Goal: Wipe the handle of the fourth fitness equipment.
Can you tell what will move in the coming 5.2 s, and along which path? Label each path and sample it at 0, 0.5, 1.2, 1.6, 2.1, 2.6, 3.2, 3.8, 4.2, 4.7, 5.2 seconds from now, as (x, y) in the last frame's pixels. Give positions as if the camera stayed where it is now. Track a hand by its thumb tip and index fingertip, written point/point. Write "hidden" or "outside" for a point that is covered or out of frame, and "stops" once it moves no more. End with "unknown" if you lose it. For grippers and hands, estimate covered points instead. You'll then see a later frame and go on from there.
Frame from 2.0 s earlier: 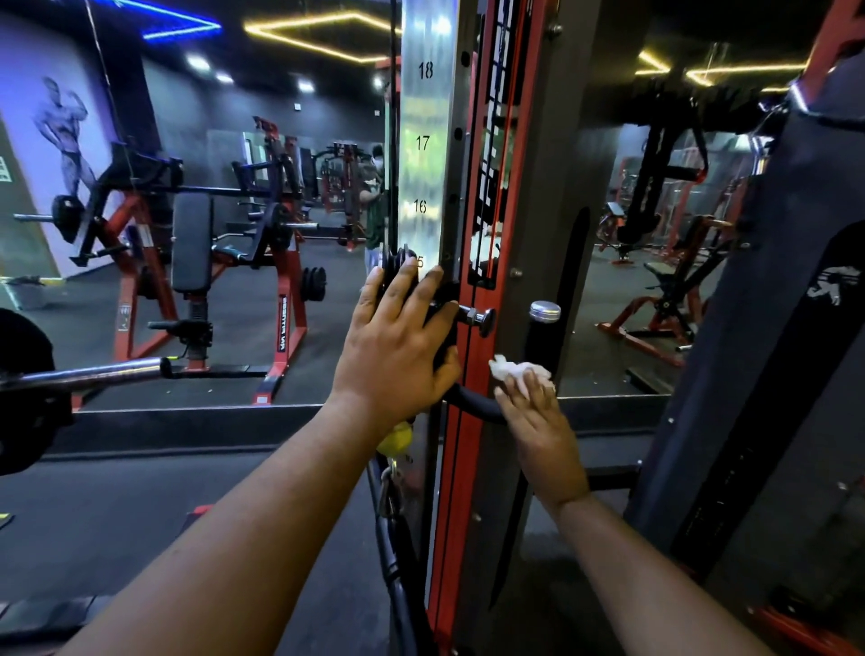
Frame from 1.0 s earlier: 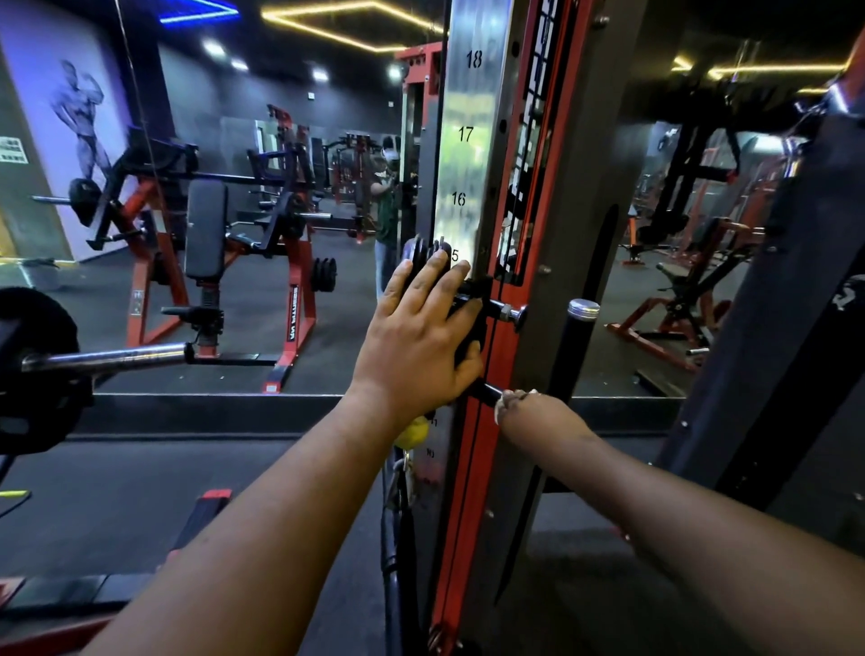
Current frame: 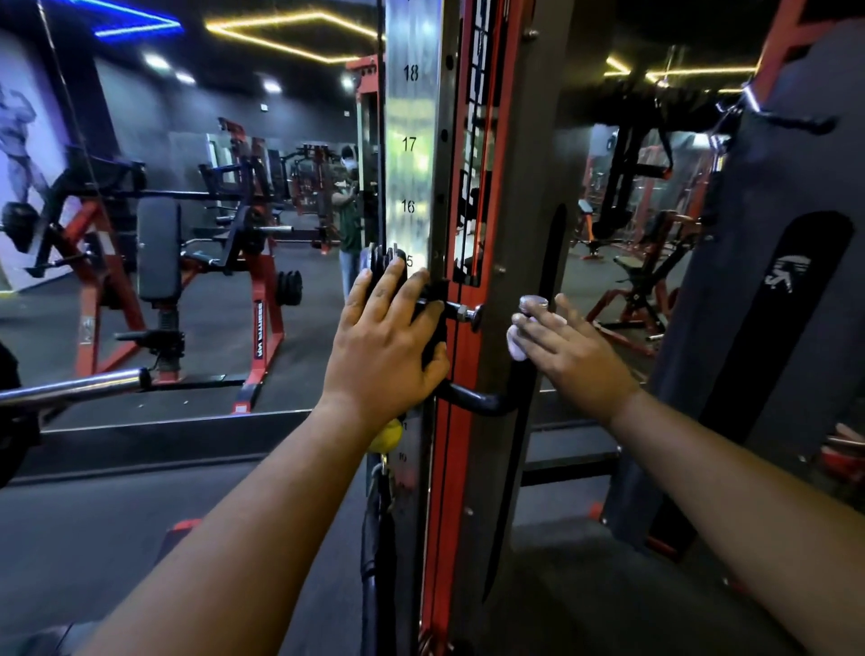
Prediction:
white cleaning wipe: (522, 337) (523, 366) (457, 382) (481, 398) (498, 399) (538, 365) (543, 349) (544, 337) (537, 362) (458, 419) (458, 393)
right hand: (539, 339)/(521, 327) (546, 375)/(533, 351) (461, 397)/(447, 385) (498, 409)/(470, 395) (506, 424)/(485, 414) (532, 385)/(539, 357) (544, 348)/(539, 332) (542, 335)/(534, 323) (532, 339)/(519, 335) (474, 427)/(462, 412) (480, 402)/(462, 377)

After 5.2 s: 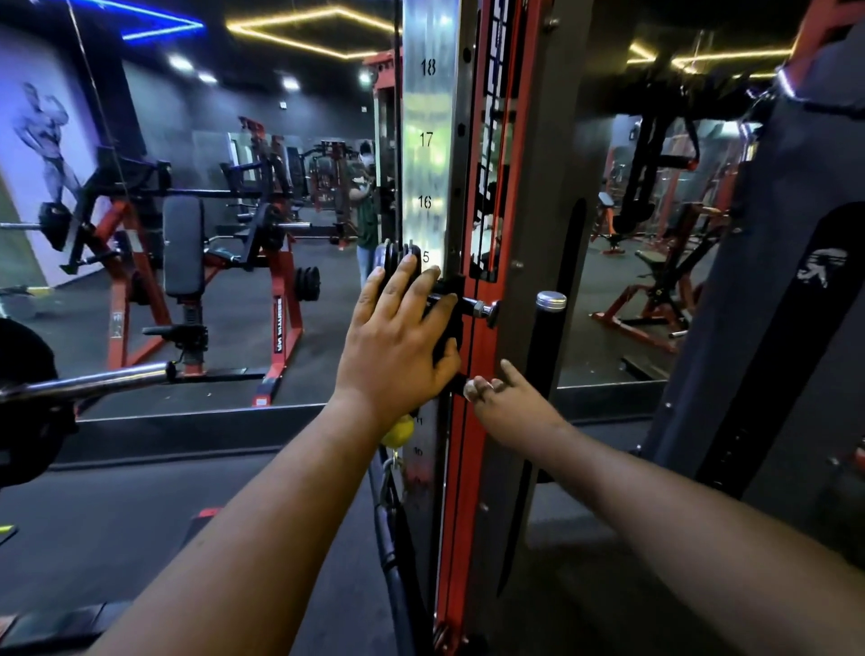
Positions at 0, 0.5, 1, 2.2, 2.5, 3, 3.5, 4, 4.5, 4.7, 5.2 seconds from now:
white cleaning wipe: (473, 390) (538, 317) (490, 385) (509, 395) (564, 342) (563, 333) (555, 359) (516, 437) (609, 565) (706, 619) outside
left hand: (447, 336)/(441, 293) (446, 335)/(441, 293) (444, 337)/(439, 296) (452, 336)/(444, 295) (451, 335)/(447, 296) (449, 335)/(445, 294) (444, 335)/(440, 294) (443, 346)/(438, 301) (564, 505)/(561, 469) (689, 615)/(647, 566) outside
right hand: (496, 398)/(477, 373) (559, 338)/(533, 321) (483, 416)/(479, 395) (521, 418)/(501, 408) (571, 341)/(575, 314) (559, 331)/(554, 318) (547, 379)/(533, 372) (522, 449)/(515, 453) (607, 571)/(620, 585) (697, 635)/outside outside

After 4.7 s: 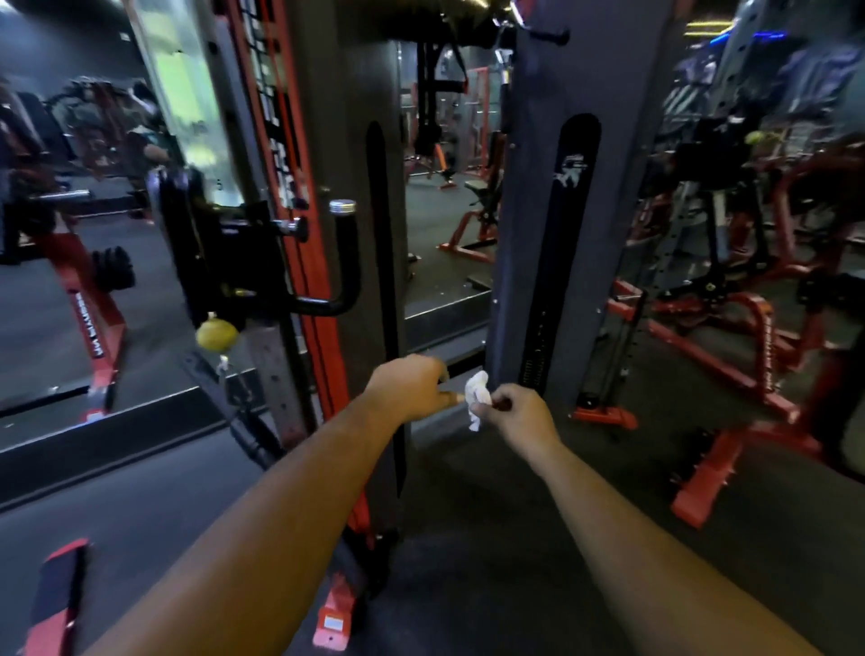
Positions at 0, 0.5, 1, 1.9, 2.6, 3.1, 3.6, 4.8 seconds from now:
white cleaning wipe: (477, 398) (641, 452) (684, 461) (670, 398) (747, 381) (725, 343) (678, 314) (693, 300)
left hand: (462, 395)/(441, 381) (633, 449)/(627, 445) (675, 450)/(672, 448) (642, 389)/(648, 382) (717, 362)/(729, 367) (720, 330)/(727, 334) (683, 321)/(678, 328) (667, 288)/(668, 287)
right hand: (473, 409)/(491, 417) (662, 452)/(659, 459) (688, 458)/(689, 446) (699, 395)/(689, 389) (767, 392)/(760, 380) (735, 331)/(726, 328) (692, 313)/(687, 321) (717, 310)/(718, 309)

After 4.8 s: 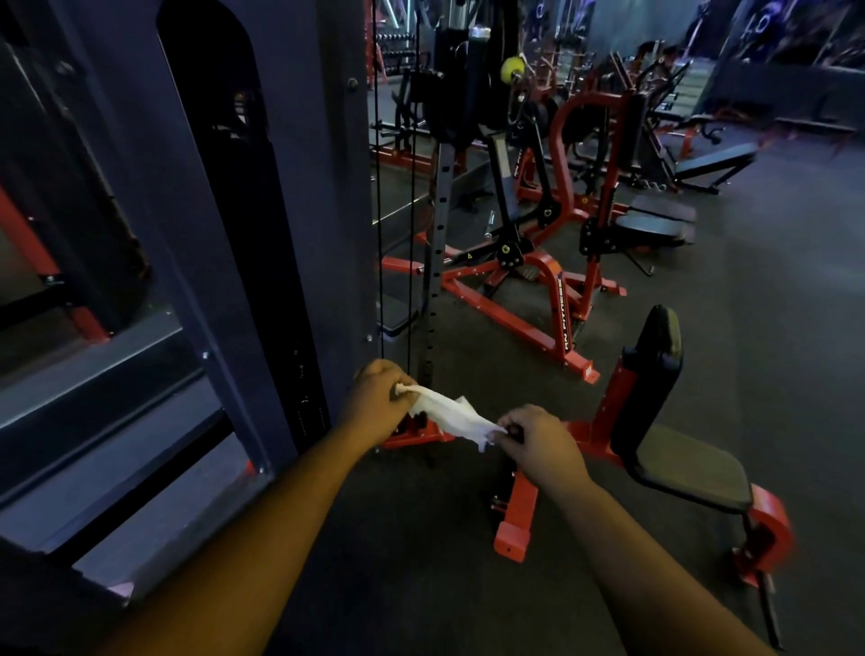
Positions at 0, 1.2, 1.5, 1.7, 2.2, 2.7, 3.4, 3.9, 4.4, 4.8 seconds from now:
white cleaning wipe: (454, 415) (397, 337) (428, 276) (446, 229) (427, 195) (472, 29) (469, 49) (470, 52) (464, 115) (451, 121)
left hand: (409, 395)/(413, 388) (400, 294)/(401, 268) (423, 274)/(424, 269) (423, 231)/(432, 216) (417, 186)/(426, 172) (419, 122)/(425, 105) (448, 83)/(453, 37) stops
right hand: (493, 435)/(494, 431) (402, 325)/(403, 331) (431, 267)/(429, 254) (456, 225)/(449, 214) (437, 174)/(435, 175) (483, 54)/(482, 21) (469, 82)/(458, 63) (478, 84)/(465, 59) (438, 134)/(452, 132) (441, 142)/(451, 134)

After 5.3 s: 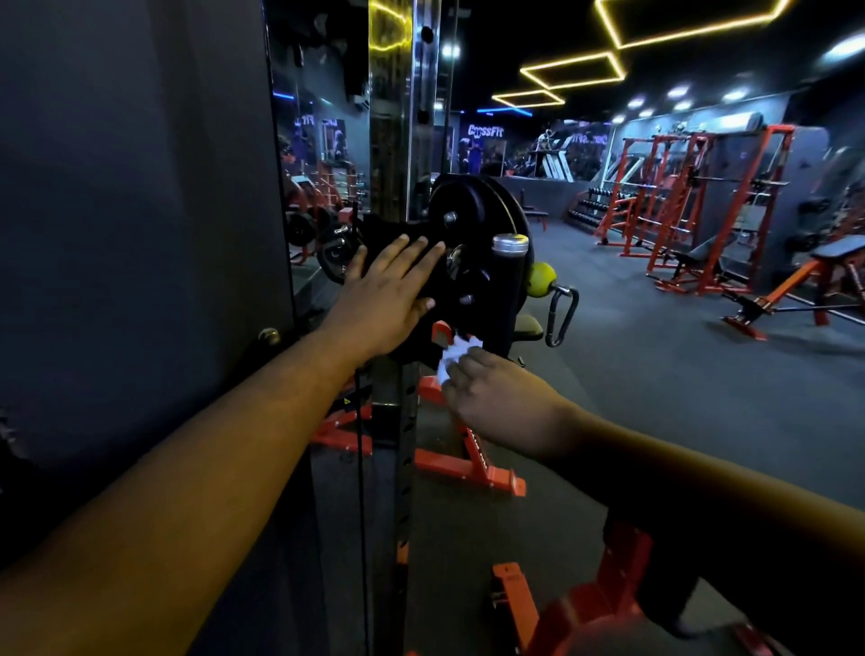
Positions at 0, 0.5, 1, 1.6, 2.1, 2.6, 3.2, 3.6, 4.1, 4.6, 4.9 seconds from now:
white cleaning wipe: (457, 356) (490, 301) (509, 279) (517, 295) (478, 347) (470, 352) (513, 362) (492, 339) (521, 494) outside outside
left hand: (430, 296)/(434, 237) (447, 291)/(442, 235) (450, 295)/(445, 238) (449, 294)/(443, 237) (447, 297)/(441, 236) (445, 296)/(440, 238) (449, 295)/(443, 237) (432, 319)/(426, 256) (477, 491)/(465, 423) outside/(816, 615) outside
right hand: (464, 387)/(453, 379) (510, 336)/(477, 310) (534, 308)/(531, 261) (519, 307)/(514, 278) (508, 325)/(478, 324) (480, 359)/(471, 346) (515, 360)/(491, 350) (511, 376)/(491, 327) (531, 505)/(525, 484) outside outside

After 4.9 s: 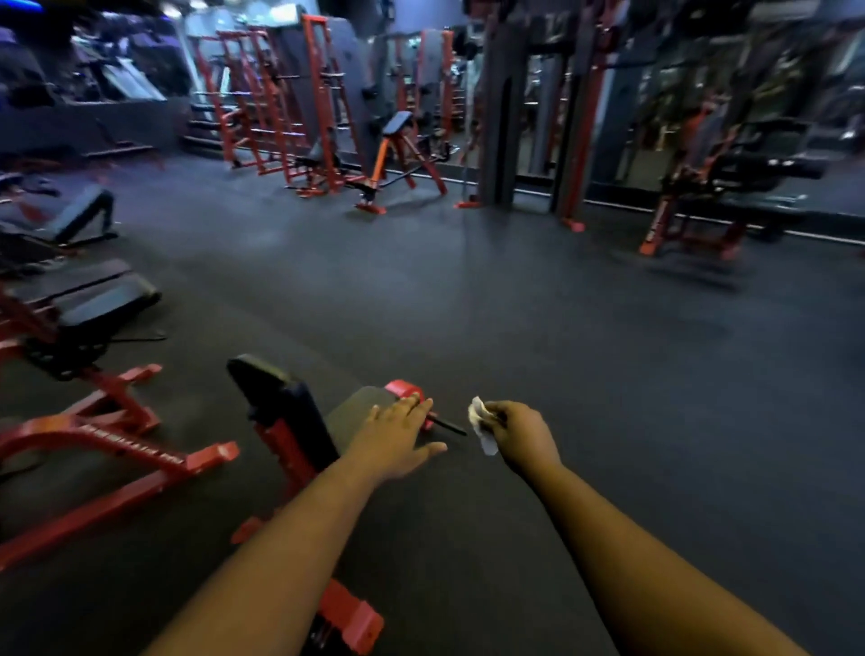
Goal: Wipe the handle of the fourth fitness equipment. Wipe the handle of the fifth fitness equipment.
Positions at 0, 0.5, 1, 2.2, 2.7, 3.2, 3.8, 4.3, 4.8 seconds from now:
white cleaning wipe: (482, 423) (572, 327) (614, 276) (620, 185) (626, 166) (617, 157) (622, 140) (613, 128) (618, 108)
left hand: (443, 440)/(428, 393) (542, 336)/(534, 309) (586, 272)/(583, 253) (601, 186)/(599, 177) (610, 168)/(606, 161) (603, 156)/(601, 150) (610, 143)/(608, 138) (601, 132)/(600, 127) (607, 109)/(607, 103)
right hand: (482, 415)/(479, 418) (583, 324)/(580, 333) (618, 269)/(616, 270) (623, 186)/(625, 184) (630, 164)/(627, 166) (620, 155)/(618, 155) (624, 139)/(625, 140) (615, 126)/(616, 127) (619, 107)/(620, 106)

